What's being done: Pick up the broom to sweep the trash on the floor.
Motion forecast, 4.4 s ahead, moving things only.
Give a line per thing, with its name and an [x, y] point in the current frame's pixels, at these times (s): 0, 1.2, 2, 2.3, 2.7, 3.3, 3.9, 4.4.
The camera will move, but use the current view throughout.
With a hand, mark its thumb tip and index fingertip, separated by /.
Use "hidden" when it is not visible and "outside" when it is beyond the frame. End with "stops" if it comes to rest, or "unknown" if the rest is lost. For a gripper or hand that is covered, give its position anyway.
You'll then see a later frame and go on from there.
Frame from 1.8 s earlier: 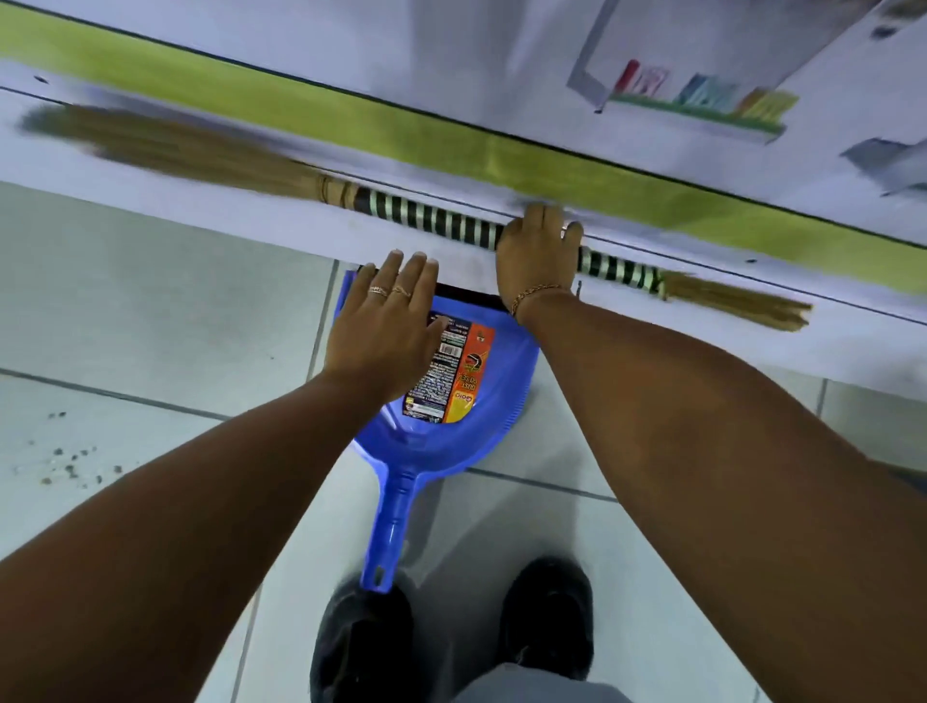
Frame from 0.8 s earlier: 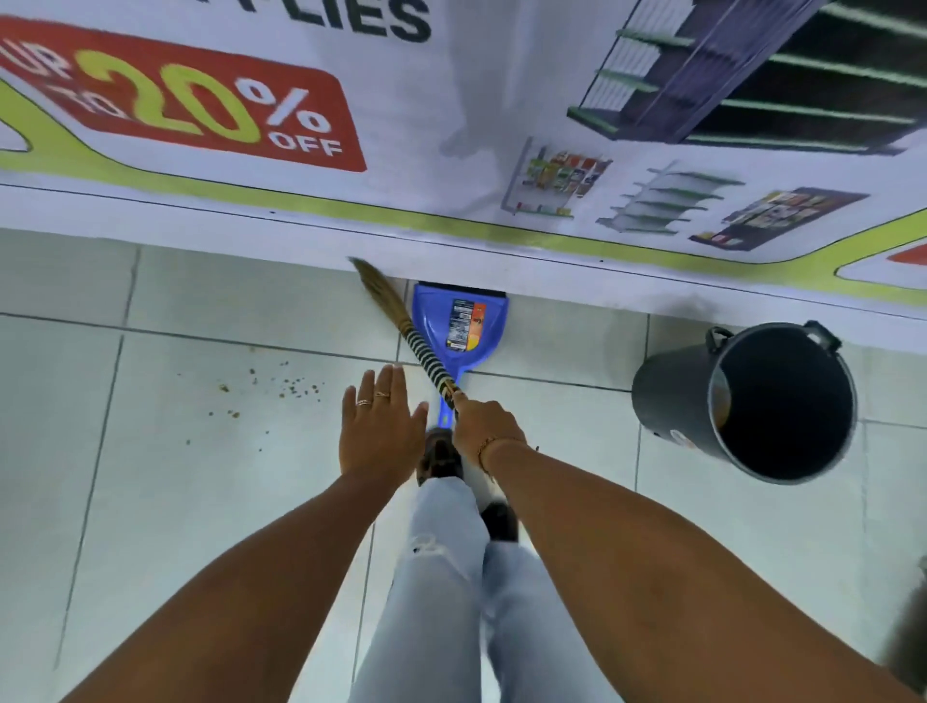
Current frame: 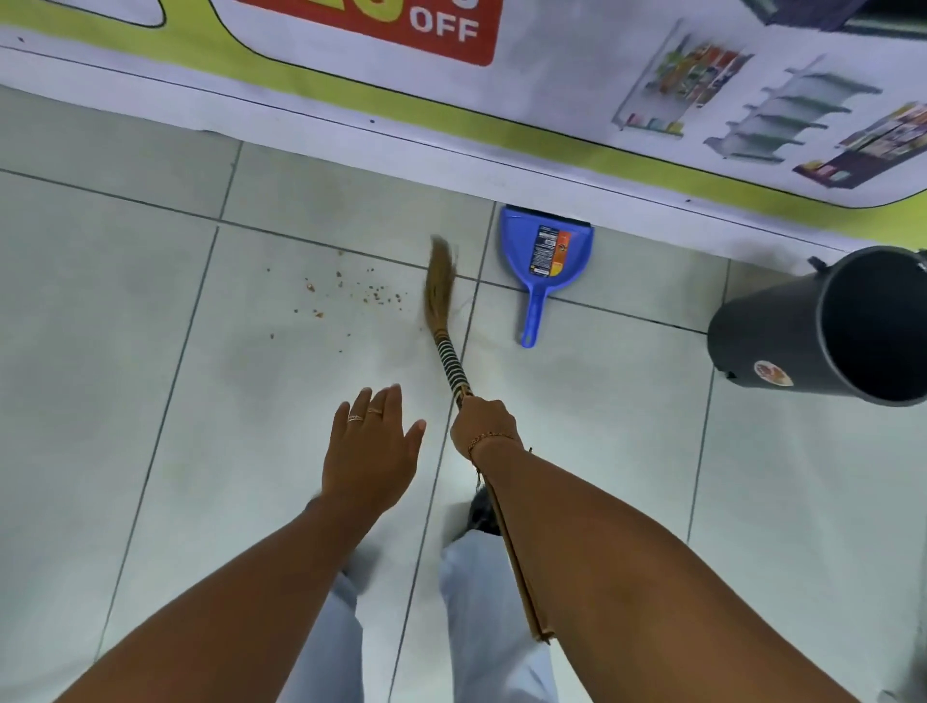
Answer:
straw broom with striped handle: [456, 377] [298, 452] [287, 481] [253, 475] [134, 509] [168, 488] outside [144, 418]
left hand: [411, 420]/[385, 383] [199, 523]/[201, 486] [200, 553]/[200, 528] [186, 559]/[184, 533] [134, 522]/[136, 489] [112, 546]/[101, 503] [88, 495]/[73, 460] [78, 476]/[69, 443]
right hand: [459, 408]/[463, 407] [324, 480]/[338, 476] [318, 513]/[334, 504] [283, 507]/[302, 483] [206, 559]/[206, 516] [217, 507]/[238, 510] [140, 539]/[157, 540] [180, 435]/[192, 443]

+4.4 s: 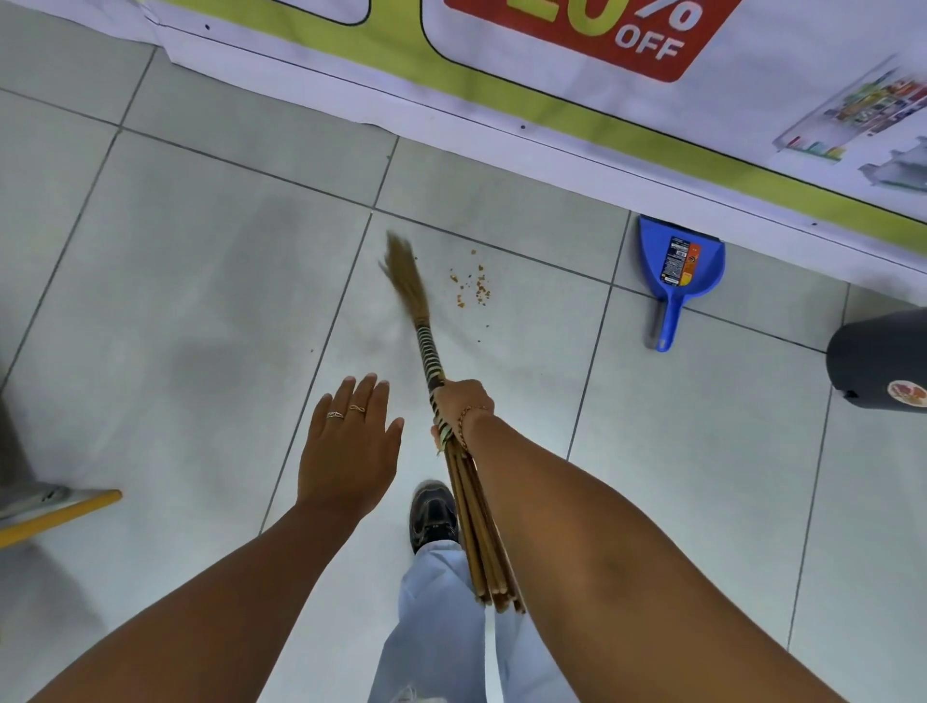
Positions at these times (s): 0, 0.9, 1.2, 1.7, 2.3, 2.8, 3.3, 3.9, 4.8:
straw broom with striped handle: [436, 377] [554, 398] [590, 369] [673, 335] [672, 311] [652, 268] [671, 293] [576, 381] [530, 337]
pile of brown crumbs: [474, 287] [474, 287] [474, 287] [474, 287] [474, 287] [474, 287] [479, 280] [447, 274] [447, 274]
left hand: [390, 425]/[373, 393] [508, 421]/[484, 393] [563, 382]/[537, 357] [629, 322]/[601, 295] [635, 337]/[607, 306] [629, 299]/[596, 271] [620, 327]/[588, 300] [533, 361]/[504, 345] [445, 351]/[424, 322]
right hand: [440, 399]/[438, 409] [581, 430]/[573, 424] [647, 417]/[617, 391] [720, 344]/[700, 348] [744, 352]/[703, 328] [689, 290]/[674, 292] [739, 328]/[702, 309] [594, 422]/[585, 417] [549, 374]/[544, 364]

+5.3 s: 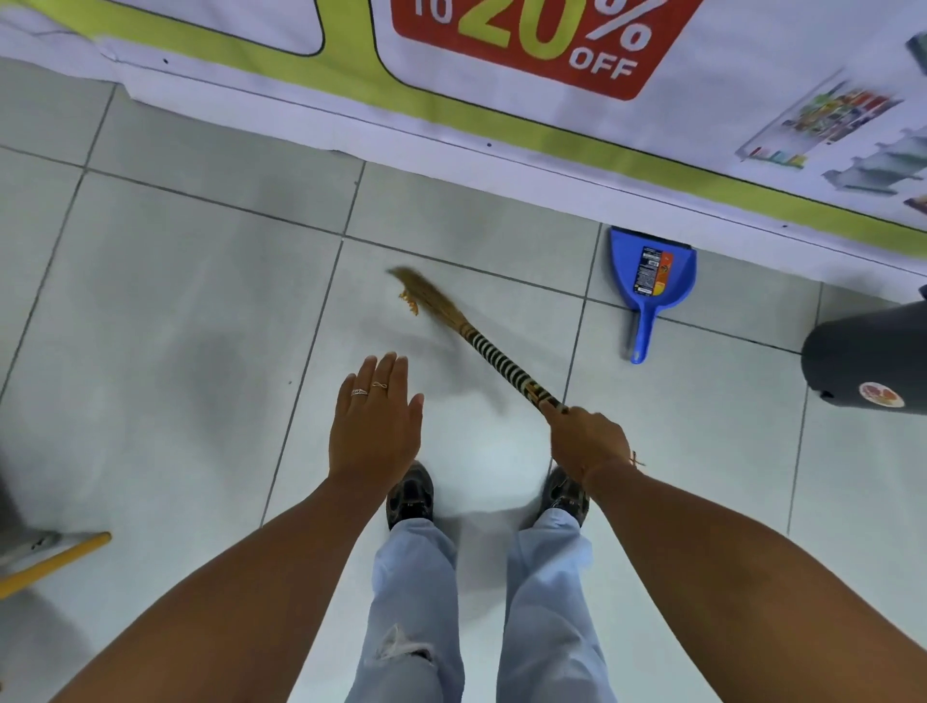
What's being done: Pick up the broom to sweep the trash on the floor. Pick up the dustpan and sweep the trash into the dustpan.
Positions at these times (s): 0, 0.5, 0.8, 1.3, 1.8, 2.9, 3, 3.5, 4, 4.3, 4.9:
straw broom with striped handle: [514, 375] [612, 348] [790, 339] [747, 345] [693, 354] [752, 310] [711, 340] [554, 383] [482, 359] [483, 363] [481, 389]
blue plastic dustpan: [649, 277] [649, 277] [649, 277] [649, 277] [645, 274] [612, 274] [574, 305] [437, 377] [371, 373] [376, 370] [358, 351]
pile of brown crumbs: [410, 302] [410, 302] [410, 302] [410, 302] [410, 302] [410, 302] [410, 302] [410, 302] [410, 302] [410, 302] [386, 327]
left hand: [410, 405]/[392, 371] [585, 332]/[568, 294] [724, 320]/[705, 287] [722, 314]/[707, 290] [652, 330]/[632, 320] [612, 370]/[580, 350] [570, 403]/[538, 381] [402, 468]/[388, 444] [353, 429]/[342, 416] [354, 427]/[344, 409] [332, 397]/[317, 372]
right hand: [557, 417]/[548, 400] [653, 423]/[662, 430] [801, 388]/[796, 414] [759, 386]/[761, 398] [705, 401]/[698, 397] [747, 343]/[742, 355] [708, 354]/[702, 372] [554, 406]/[563, 412] [485, 376]/[498, 367] [488, 388]/[494, 365] [481, 396]/[492, 387]

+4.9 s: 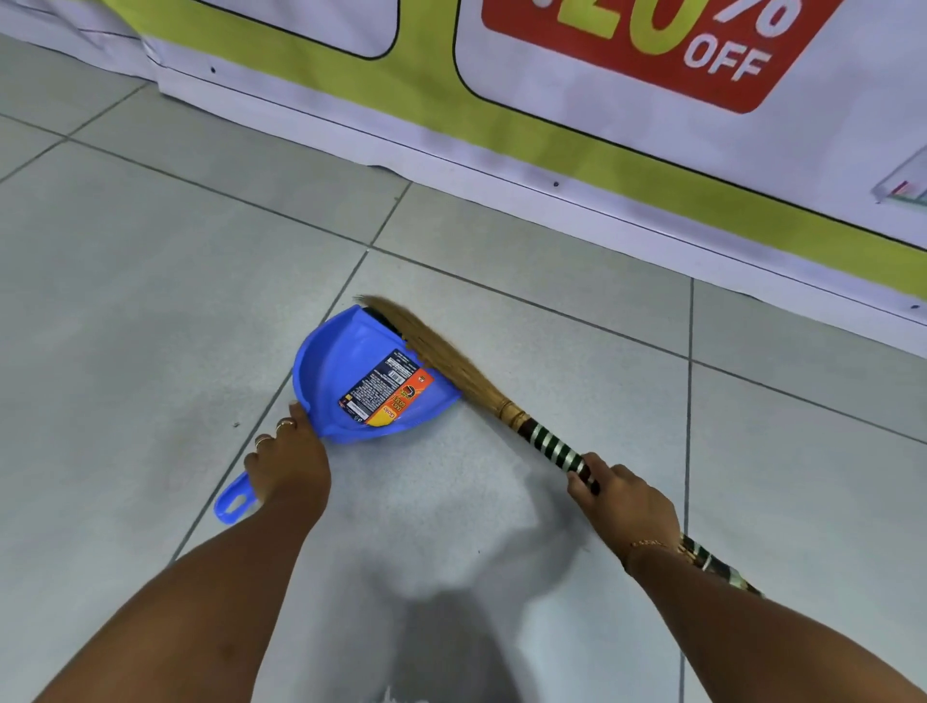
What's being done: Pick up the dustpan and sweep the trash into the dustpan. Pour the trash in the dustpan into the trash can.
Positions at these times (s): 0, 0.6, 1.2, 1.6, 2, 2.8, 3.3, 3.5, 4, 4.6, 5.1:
straw broom with striped handle: [568, 459] [569, 455] [554, 478] [534, 403] [541, 456] [895, 433] hidden hidden outside outside outside
blue plastic dustpan: [362, 384] [347, 399] [310, 422] [282, 408] [280, 408] [610, 214] hidden hidden outside outside outside
pile of brown crumbs: [410, 359] [373, 387] [353, 414] [324, 397] [324, 397] [537, 265] outside outside outside outside hidden
left hand: [304, 448]/[288, 400] [269, 470]/[262, 416] [225, 520]/[222, 463] [209, 516]/[196, 460] [218, 510]/[203, 458] [551, 468]/[498, 395] unknown
right hand: [573, 469]/[585, 460] [569, 460]/[584, 459] [551, 480]/[564, 468] [530, 414]/[551, 414] [542, 464]/[558, 452] outside/[920, 430] unknown

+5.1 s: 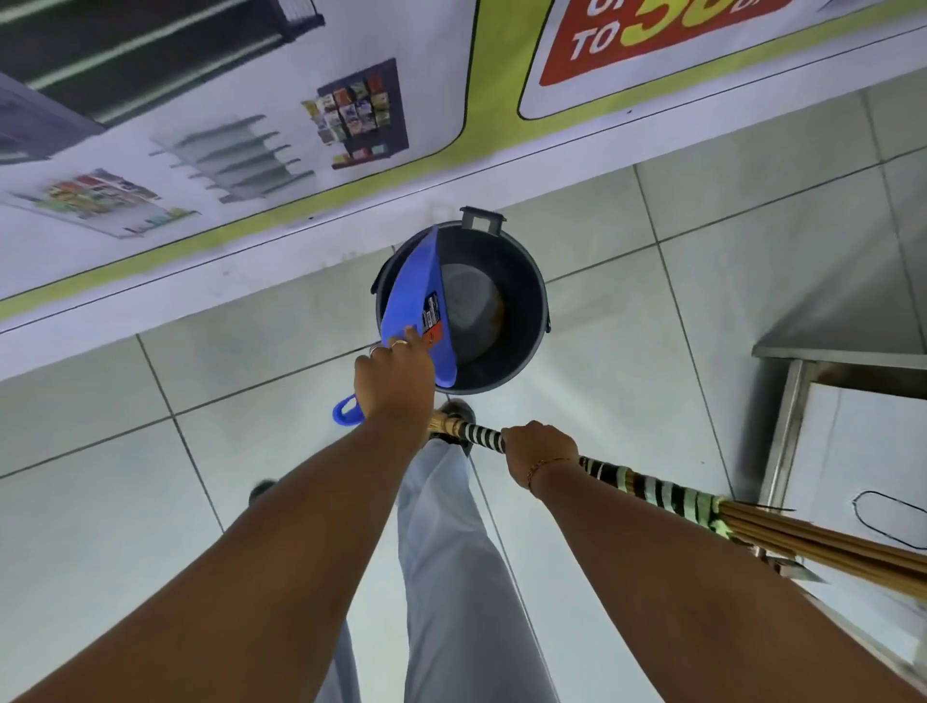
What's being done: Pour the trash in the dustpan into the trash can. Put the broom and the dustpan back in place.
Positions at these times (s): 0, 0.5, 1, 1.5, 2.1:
straw broom with striped handle: [497, 441] [484, 429] [425, 445] [89, 476] [143, 314]
blue plastic dustpan: [416, 312] [424, 295] [344, 322] outside [18, 383]
left hand: [401, 369]/[403, 321] [409, 361]/[416, 323] [289, 424]/[279, 396] outside [45, 468]/[25, 458]
right hand: [519, 448]/[513, 439] [503, 438]/[493, 419] [447, 460]/[451, 436] [108, 485]/[121, 451] [163, 311]/[167, 307]

